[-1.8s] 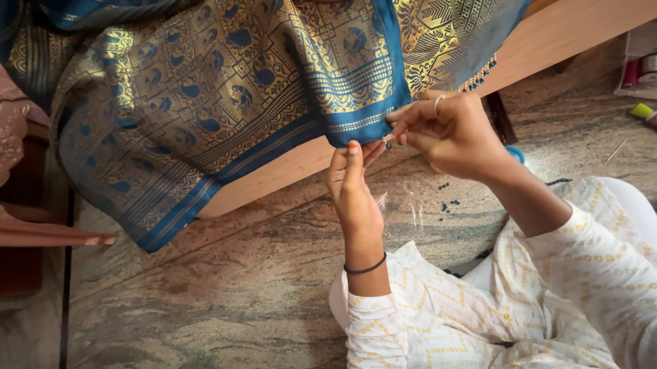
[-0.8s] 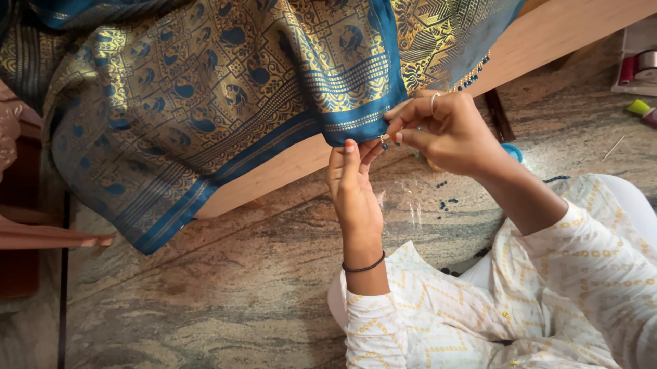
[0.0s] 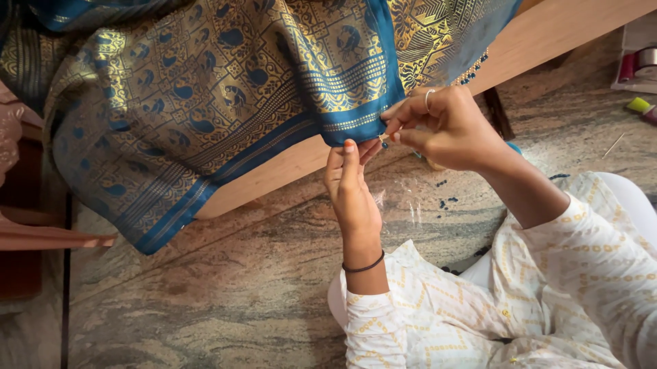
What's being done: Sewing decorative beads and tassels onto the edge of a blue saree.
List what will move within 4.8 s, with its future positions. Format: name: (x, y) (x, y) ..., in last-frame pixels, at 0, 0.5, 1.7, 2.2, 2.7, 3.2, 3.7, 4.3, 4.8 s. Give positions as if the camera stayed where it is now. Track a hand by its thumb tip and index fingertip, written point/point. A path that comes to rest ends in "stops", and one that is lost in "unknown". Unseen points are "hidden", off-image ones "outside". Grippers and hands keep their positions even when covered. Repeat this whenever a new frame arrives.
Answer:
right hand: (399, 135)/(393, 133) (401, 124)/(393, 121) (397, 133)/(390, 127) (396, 135)/(391, 134) (393, 140)/(388, 137) (389, 140)/(385, 134) (395, 140)/(388, 135) (387, 140)/(383, 134) (390, 138)/(385, 132)

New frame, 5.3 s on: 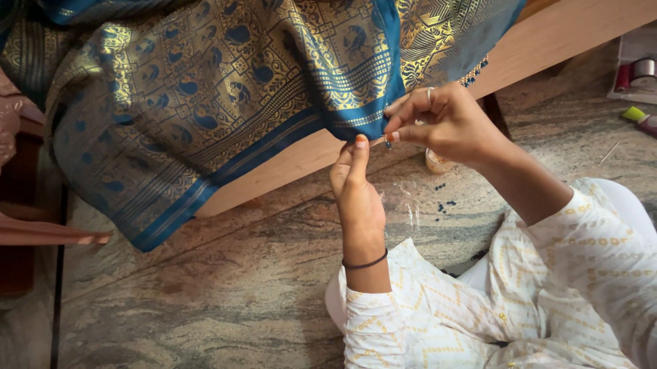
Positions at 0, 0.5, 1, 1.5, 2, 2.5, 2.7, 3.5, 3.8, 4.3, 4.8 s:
blue and gold saree: (256, 89) (255, 89) (252, 90) (255, 88) (256, 87) (258, 86) (257, 88) (258, 93) (259, 95) (255, 97) (270, 98)
needle with blue thread: (378, 140) (377, 141) (378, 139) (379, 138) (379, 136) (372, 138) (367, 141) (402, 298) (404, 302) (416, 326) (426, 264)
left hand: (360, 140)/(370, 133) (360, 140)/(371, 131) (359, 141)/(369, 132) (360, 141)/(370, 134) (353, 144)/(363, 134) (354, 144)/(365, 131) (356, 143)/(365, 133) (352, 147)/(361, 143) (354, 145)/(363, 139) (357, 139)/(365, 134) (368, 142)/(376, 137)
right hand: (395, 137)/(390, 131) (391, 139)/(387, 133) (392, 137)/(388, 131) (393, 136)/(387, 130) (401, 130)/(400, 118) (387, 135)/(381, 127) (378, 140)/(371, 132) (404, 340)/(399, 326) (411, 344)/(410, 342) outside (413, 291)/(413, 294)

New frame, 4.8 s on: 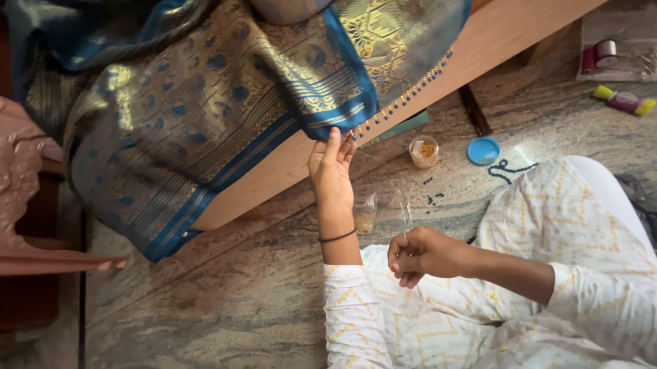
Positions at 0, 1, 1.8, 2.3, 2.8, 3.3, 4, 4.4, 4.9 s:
blue and gold saree: (235, 107) (239, 113) (257, 99) (250, 92) (236, 94) (232, 95) (236, 99) (237, 87) (238, 91)
needle with blue thread: (404, 238) (438, 272) (439, 274) (433, 270) (428, 252) hidden hidden hidden hidden
left hand: (330, 133)/(338, 127) (351, 140)/(351, 137) (337, 129)/(343, 120) (335, 136)/(349, 130) (329, 135)/(352, 130) (334, 142)/(350, 130) (333, 142)/(343, 133) (328, 140)/(347, 127) (325, 136)/(344, 128)
right hand: (396, 265)/(396, 268) (446, 301)/(446, 306) (445, 301)/(446, 307) (438, 295)/(440, 301) (434, 277)/(433, 279) (398, 113)/(384, 115) (382, 138)/(377, 133) (444, 72)/(429, 80) (466, 59)/(463, 56)

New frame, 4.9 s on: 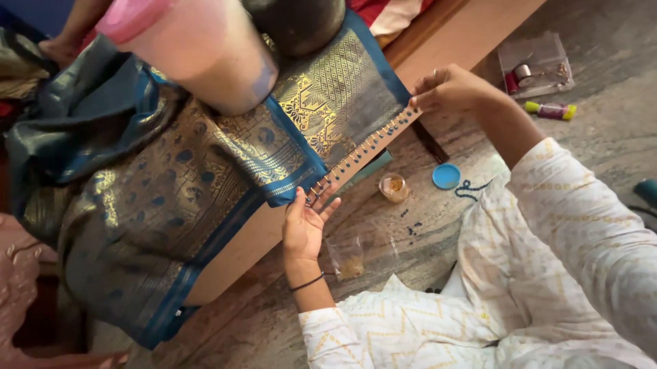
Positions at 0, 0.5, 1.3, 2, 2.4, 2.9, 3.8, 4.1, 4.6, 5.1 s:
blue and gold saree: (208, 162) (195, 167) (204, 161) (204, 162) (204, 159) (201, 158) (174, 172) (177, 172) (182, 169) (183, 182)
right hand: (413, 103)/(410, 99) (410, 82)/(407, 80) (390, 116)/(385, 97) (372, 120)/(367, 119) (378, 129)/(378, 117) (391, 84)/(392, 79) (312, 42)/(311, 32) (338, 52)/(342, 41) (395, 69)/(389, 66) (398, 108)/(392, 105)

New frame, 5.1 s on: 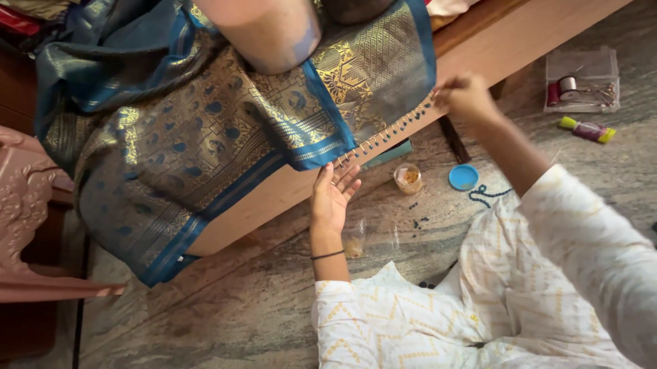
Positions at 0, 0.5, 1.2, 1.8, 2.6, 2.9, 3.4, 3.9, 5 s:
blue and gold saree: (226, 128) (362, 124) stops
needle with blue thread: hidden (400, 274) (496, 214) (495, 288) (434, 227) (440, 229) (452, 233) (465, 237) (470, 230)
left hand: (327, 165)/(341, 159) (356, 231)/(365, 223) (369, 227)/(374, 216) (417, 212)/(425, 201) (397, 242)/(407, 235) (402, 232)/(408, 224) (456, 229)/(454, 212) (472, 203)/(459, 183) (468, 186)/(461, 182)
right hand: (439, 97)/(434, 93) (410, 269)/(401, 278) (520, 215)/(524, 215) (507, 290)/(502, 291) (445, 230)/(441, 227) (460, 230)/(459, 227) (514, 212)/(514, 208) (473, 240)/(473, 235) (479, 235)/(477, 230)

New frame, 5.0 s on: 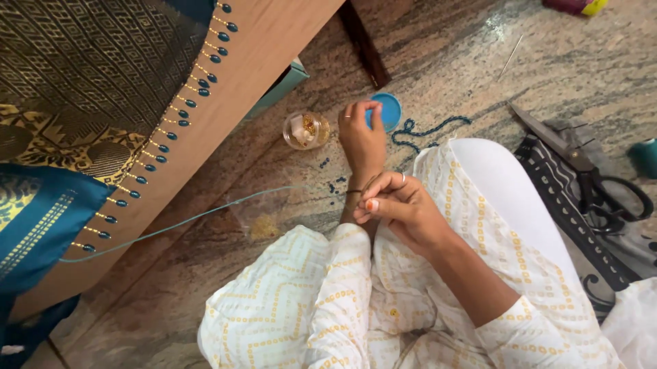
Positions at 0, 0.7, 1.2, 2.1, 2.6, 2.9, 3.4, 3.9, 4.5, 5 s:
needle with blue thread: (361, 200) (364, 201) (367, 194) (365, 199) (346, 210) (340, 205) (322, 216) (256, 263) stops
left hand: (382, 106)/(374, 101) (321, 128)/(317, 127) (318, 127)/(316, 130) (310, 133)/(308, 131) (307, 134)/(311, 134) (306, 124)/(307, 124) (268, 195)/(267, 183) (259, 229)/(255, 213) (260, 233)/(256, 219) (260, 235)/(260, 220)
right hand: (373, 206)/(372, 197) (375, 201)/(374, 197) (379, 194)/(378, 190) (376, 197)/(374, 193) (353, 217)/(353, 212) (347, 210)/(346, 206) (334, 220)/(331, 212) (279, 275)/(280, 267) stops

